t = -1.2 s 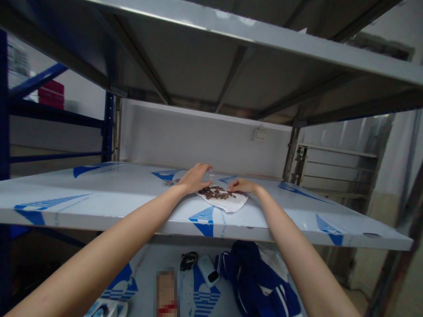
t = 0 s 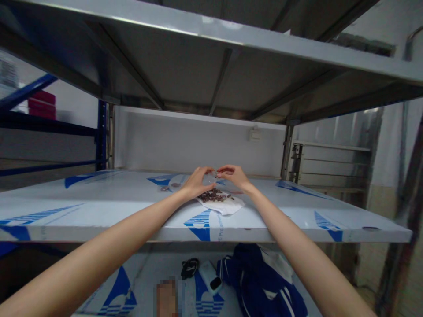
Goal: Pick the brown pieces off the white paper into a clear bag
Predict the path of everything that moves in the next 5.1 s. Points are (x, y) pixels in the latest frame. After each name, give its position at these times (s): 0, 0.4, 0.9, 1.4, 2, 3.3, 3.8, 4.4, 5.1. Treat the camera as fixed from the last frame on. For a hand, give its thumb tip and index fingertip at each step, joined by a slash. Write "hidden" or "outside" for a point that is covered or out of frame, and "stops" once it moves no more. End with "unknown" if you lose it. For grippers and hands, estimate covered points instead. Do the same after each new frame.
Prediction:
small clear plastic bag: (211, 180) (208, 175) (203, 175) (209, 180) (204, 176) (208, 178) (205, 176) (210, 180) (204, 176)
left hand: (214, 184)/(214, 172) (211, 180)/(210, 169) (207, 179)/(206, 168) (213, 186)/(214, 173) (208, 179)/(208, 169) (212, 182)/(212, 172) (208, 181)/(208, 171) (215, 185)/(215, 174) (208, 179)/(207, 170)
right hand: (218, 175)/(218, 172) (220, 177)/(218, 171) (230, 197)/(227, 196) (217, 179)/(217, 178) (224, 196)/(221, 196) (219, 176)/(219, 175) (224, 199)/(221, 196) (220, 172)/(220, 171) (217, 194)/(217, 194)

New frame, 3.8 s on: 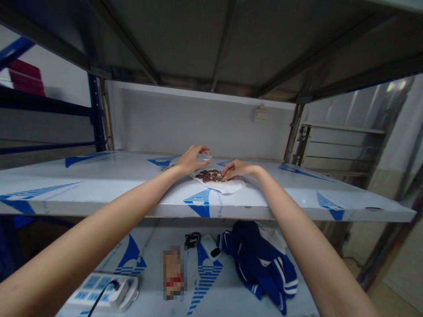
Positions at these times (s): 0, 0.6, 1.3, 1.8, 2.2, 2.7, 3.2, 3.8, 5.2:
small clear plastic bag: (205, 157) (210, 159) (203, 156) (204, 157) (208, 159) (210, 158) (212, 158) (212, 161) (199, 153)
left hand: (208, 161)/(209, 151) (215, 165)/(215, 155) (208, 160)/(207, 151) (209, 161)/(209, 152) (213, 165)/(213, 154) (208, 151)/(208, 148) (205, 147)/(204, 148) (210, 148)/(210, 151) (194, 141)/(193, 142)
right hand: (225, 180)/(221, 177) (221, 152)/(221, 151) (218, 174)/(217, 175) (219, 168)/(217, 169) (214, 157)/(213, 157) (216, 155)/(216, 156) (219, 151)/(219, 148) (220, 151)/(227, 145) (229, 157)/(227, 155)

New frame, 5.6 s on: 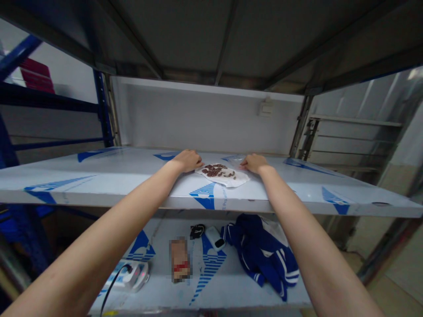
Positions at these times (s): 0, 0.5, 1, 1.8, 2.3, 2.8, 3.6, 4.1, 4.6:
small clear plastic bag: (200, 166) (191, 165) (184, 165) (181, 158) (179, 154) stops
small clear plastic bag: (235, 162) (235, 161) (235, 161) (234, 161) (228, 156) (210, 151) (212, 154) (212, 158) (213, 157)
right hand: (243, 166)/(242, 165) (242, 157)/(240, 158) (240, 158)/(238, 159) (239, 159)/(236, 161) (231, 155)/(230, 155) (212, 147)/(210, 150) (209, 153)/(208, 158) (212, 153)/(213, 159) (220, 151)/(218, 153)

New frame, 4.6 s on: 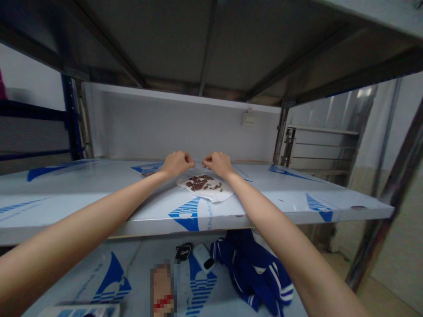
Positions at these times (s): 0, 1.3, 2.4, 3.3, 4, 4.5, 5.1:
left hand: (193, 163)/(190, 166) (197, 168)/(197, 153) (202, 171)/(199, 157) (199, 173)/(197, 158) (195, 172)/(193, 160) (195, 174)/(194, 162) (196, 175)/(195, 163)
right hand: (205, 162)/(204, 164) (199, 164)/(201, 168) (198, 162)/(197, 160) (203, 174)/(203, 175) (205, 182)/(203, 181) (203, 178)/(202, 179) (206, 184)/(205, 185)

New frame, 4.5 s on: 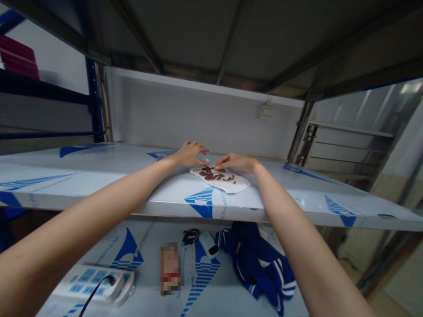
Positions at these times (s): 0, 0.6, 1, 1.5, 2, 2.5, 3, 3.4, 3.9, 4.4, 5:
left hand: (209, 164)/(208, 152) (209, 166)/(208, 153) (215, 169)/(215, 158) (210, 163)/(210, 151) (208, 162)/(208, 151) (210, 164)/(210, 152) (209, 163)/(209, 151) (211, 164)/(211, 154) (212, 160)/(210, 148) (204, 141)/(204, 143) (202, 140)/(201, 143)
right hand: (217, 169)/(215, 170) (219, 175)/(217, 175) (214, 156)/(212, 156) (217, 165)/(215, 164) (214, 168)/(213, 169) (213, 152)/(213, 155) (216, 166)/(215, 167) (212, 153)/(210, 153) (209, 155)/(209, 156) (216, 146)/(215, 148) (218, 144)/(217, 140)

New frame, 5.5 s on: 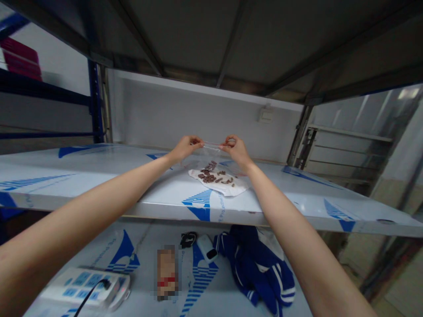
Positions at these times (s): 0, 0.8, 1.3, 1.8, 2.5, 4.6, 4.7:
small clear plastic bag: (211, 157) (210, 158) (211, 159) (210, 160) (216, 152) (200, 142) (182, 143)
left hand: (205, 144)/(204, 146) (211, 145)/(210, 149) (212, 147)/(210, 150) (212, 148)/(209, 149) (214, 164)/(213, 166) (198, 146)/(199, 152) (186, 145)/(188, 142)
right hand: (219, 147)/(223, 141) (213, 148)/(216, 152) (212, 148)/(213, 149) (212, 149)/(212, 151) (220, 142)/(221, 144) (225, 149)/(224, 152) (225, 165)/(229, 166)

